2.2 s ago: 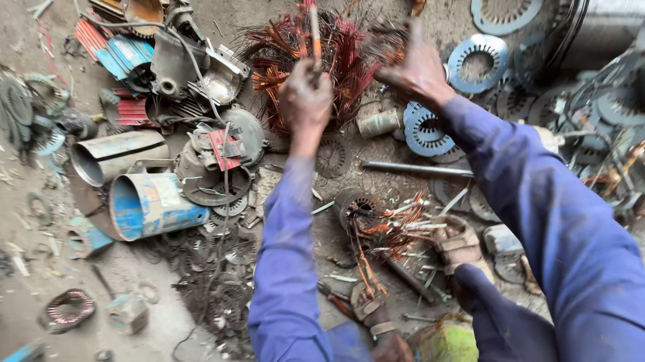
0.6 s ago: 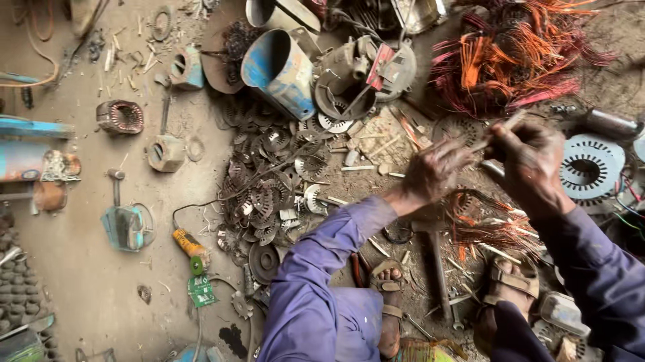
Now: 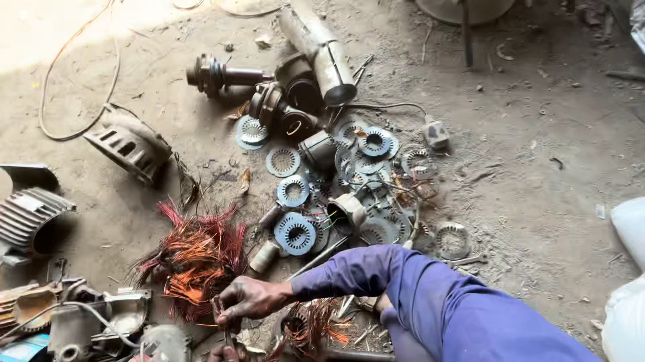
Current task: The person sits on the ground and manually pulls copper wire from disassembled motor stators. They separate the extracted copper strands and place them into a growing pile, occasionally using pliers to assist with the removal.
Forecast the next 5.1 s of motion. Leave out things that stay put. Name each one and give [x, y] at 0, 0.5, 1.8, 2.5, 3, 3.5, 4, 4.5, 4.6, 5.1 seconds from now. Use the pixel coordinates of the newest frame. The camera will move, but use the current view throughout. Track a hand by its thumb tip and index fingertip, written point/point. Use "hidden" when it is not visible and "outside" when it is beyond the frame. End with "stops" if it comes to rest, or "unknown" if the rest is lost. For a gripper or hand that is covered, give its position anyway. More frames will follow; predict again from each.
small bundle of copper wire strands: [224, 327] [223, 313] [223, 307] [223, 307] [225, 307] [226, 317] outside outside outside outside
left hand: [219, 320]/[228, 317] [223, 313]/[231, 310] [224, 326]/[234, 320] [226, 324]/[238, 331] [227, 323]/[238, 333] [225, 344]/[236, 334] outside outside outside outside
right hand: [218, 319]/[221, 320] [225, 299]/[212, 305] [223, 287]/[218, 292] [223, 286]/[218, 293] [223, 287]/[216, 293] [223, 295]/[221, 305] outside outside outside outside

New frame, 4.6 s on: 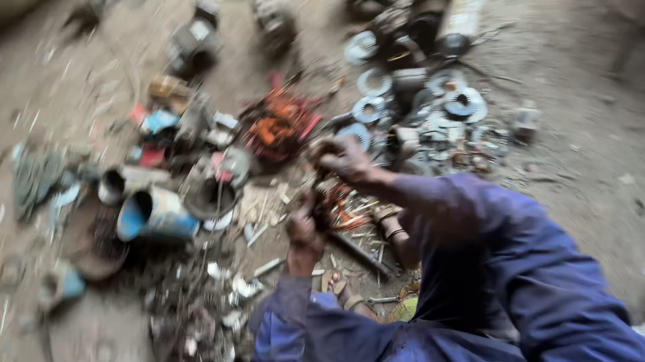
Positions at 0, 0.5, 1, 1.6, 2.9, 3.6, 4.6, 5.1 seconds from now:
small bundle of copper wire strands: [314, 189] [317, 163] [322, 155] [323, 162] [313, 166] [313, 162] [314, 177] [324, 168]
left hand: [307, 191]/[313, 197] [308, 180]/[315, 184] [319, 180]/[325, 178] [325, 182]/[326, 182] [307, 179]/[312, 183] [307, 179]/[313, 185] [311, 187]/[306, 183] [317, 185]/[318, 192]
right hand: [320, 161]/[311, 158] [320, 164]/[314, 160] [322, 173]/[314, 164] [327, 175]/[321, 172] [317, 174]/[312, 170] [321, 176]/[315, 171] [316, 175]/[315, 152] [324, 171]/[311, 159]

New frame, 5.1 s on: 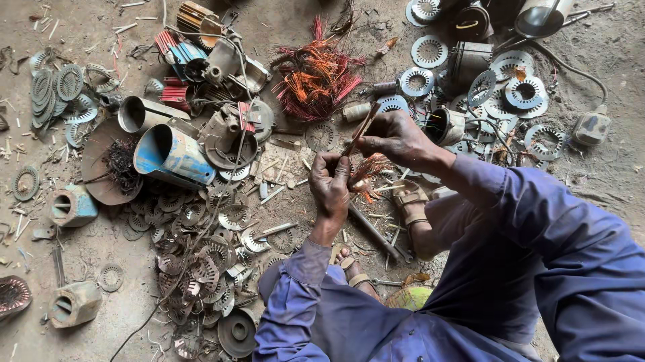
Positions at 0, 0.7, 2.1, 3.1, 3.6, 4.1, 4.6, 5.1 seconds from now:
small bundle of copper wire strands: [356, 139] [356, 152] [354, 171] [343, 157] [359, 159] [353, 158] [350, 136] [356, 130]
left hand: [344, 155]/[344, 163] [353, 161]/[346, 164] [348, 173]/[345, 177] [349, 177]/[343, 176] [365, 184]/[362, 174] [346, 167]/[345, 163] [343, 146]/[348, 153] [349, 146]/[352, 153]
right hand: [358, 142]/[345, 127] [378, 124]/[374, 118] [366, 171]/[378, 173] [364, 146]/[370, 146] [373, 144]/[380, 156] [430, 52]/[444, 60] [406, 98]/[405, 113] [381, 115]/[376, 116]

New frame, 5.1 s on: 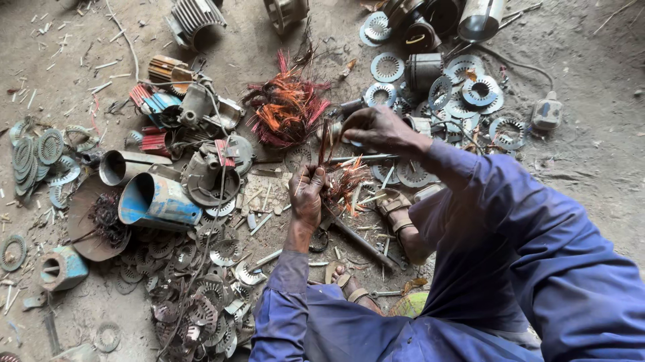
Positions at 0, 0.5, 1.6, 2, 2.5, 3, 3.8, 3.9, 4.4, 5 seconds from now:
small bundle of copper wire strands: [324, 151] [320, 168] [320, 155] stops
left hand: [320, 167]/[324, 173] [321, 169]/[324, 167] [315, 170]/[318, 177] stops
right hand: [343, 134]/[340, 135] [335, 146]/[331, 137] [329, 152]/[328, 151] [335, 149]/[335, 151] [337, 148]/[338, 148] [345, 141]/[351, 153] [334, 145]/[330, 146] [333, 145]/[330, 146] [333, 155]/[328, 149] [332, 148]/[330, 148]

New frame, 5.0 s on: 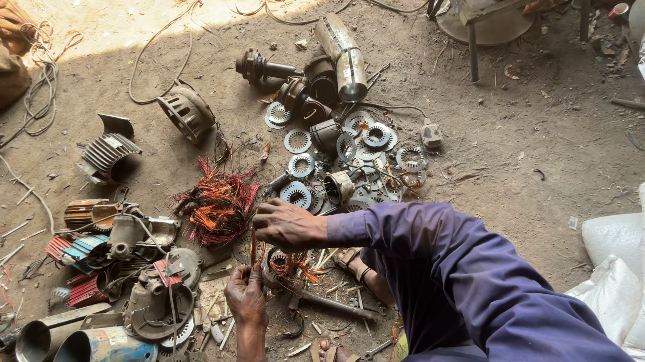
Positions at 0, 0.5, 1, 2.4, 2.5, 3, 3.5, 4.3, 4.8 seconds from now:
small bundle of copper wire strands: [254, 249] [246, 248] [247, 248] [254, 256] [254, 253] [266, 258] [275, 250] [255, 251] [231, 262]
left hand: [258, 267]/[260, 270] [247, 273]/[247, 272] [250, 266]/[251, 275] [259, 267]/[262, 275] [258, 267]/[262, 276] [265, 266]/[273, 269] [273, 271]/[277, 263] [231, 258]/[228, 253] [227, 265]/[220, 260]
right hand: [263, 237]/[262, 238] [273, 246]/[274, 249] [265, 235]/[279, 237] [274, 225]/[270, 223] [274, 230]/[271, 226] [266, 241]/[256, 231] [284, 225]/[283, 217] [276, 247]/[275, 241] [271, 244]/[270, 252]

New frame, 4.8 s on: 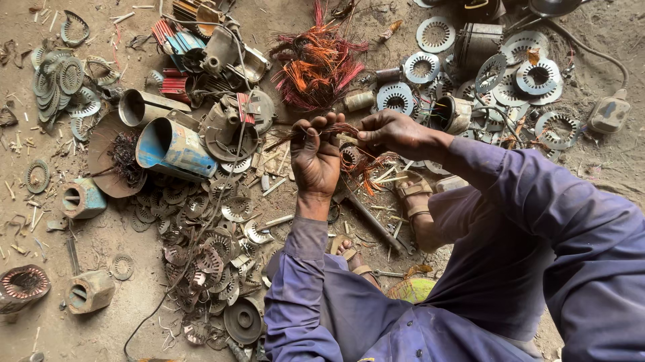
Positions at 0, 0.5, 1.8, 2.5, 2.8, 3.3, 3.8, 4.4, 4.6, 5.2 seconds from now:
small bundle of copper wire strands: [314, 132] [301, 134] [286, 136] [291, 135] [292, 134] [295, 139] [288, 137] [302, 135] [299, 142] [289, 138]
left hand: [311, 133]/[307, 125] [317, 124]/[315, 124] [294, 132]/[295, 130] [306, 126]/[304, 128] [299, 126]/[303, 130] [304, 128]/[304, 136] [291, 129]/[296, 137] [312, 129]/[312, 134] [306, 127]/[304, 135] [291, 127]/[293, 133]
right hand: [358, 135]/[352, 142] [352, 138]/[364, 140] [376, 153]/[366, 138] [351, 160]/[356, 160] [360, 169]/[359, 169] [356, 137]/[360, 143] [370, 129]/[370, 130] [357, 148]/[361, 148] [362, 126]/[361, 134] [365, 140]/[367, 138]

